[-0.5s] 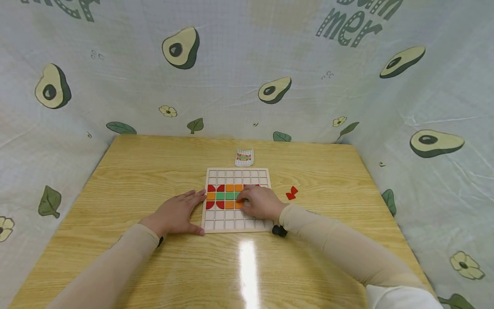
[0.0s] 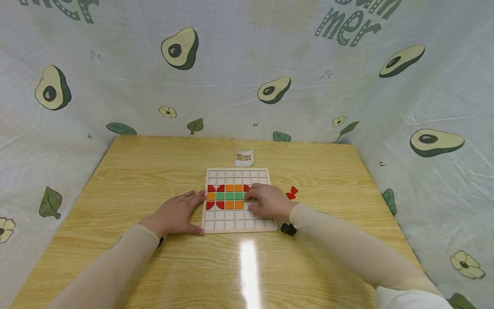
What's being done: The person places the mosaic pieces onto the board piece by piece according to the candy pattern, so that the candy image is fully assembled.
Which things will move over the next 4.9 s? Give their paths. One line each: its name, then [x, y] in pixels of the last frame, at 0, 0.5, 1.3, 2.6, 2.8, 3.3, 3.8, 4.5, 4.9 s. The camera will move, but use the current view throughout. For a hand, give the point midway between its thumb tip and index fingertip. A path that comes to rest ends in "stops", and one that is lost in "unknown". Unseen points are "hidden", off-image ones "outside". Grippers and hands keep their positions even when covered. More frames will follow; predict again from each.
red quarter-circle mosaic tile: [290, 197] [290, 195] [288, 199] [287, 203] [287, 204] [285, 201] [271, 198] [249, 204] [248, 205]
right hand: [249, 206] [290, 197] [289, 201] [287, 207] [287, 207] [285, 204] [270, 201] [247, 208] [250, 205]

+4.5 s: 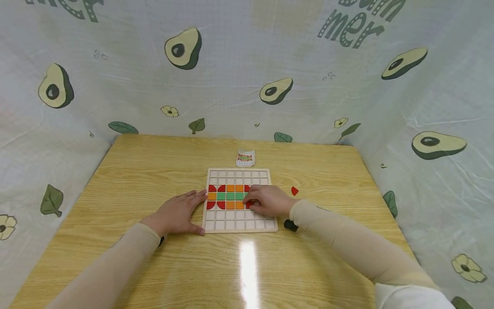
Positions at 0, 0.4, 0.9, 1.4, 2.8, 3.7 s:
right hand: [248, 208] [251, 205] [295, 191] stops

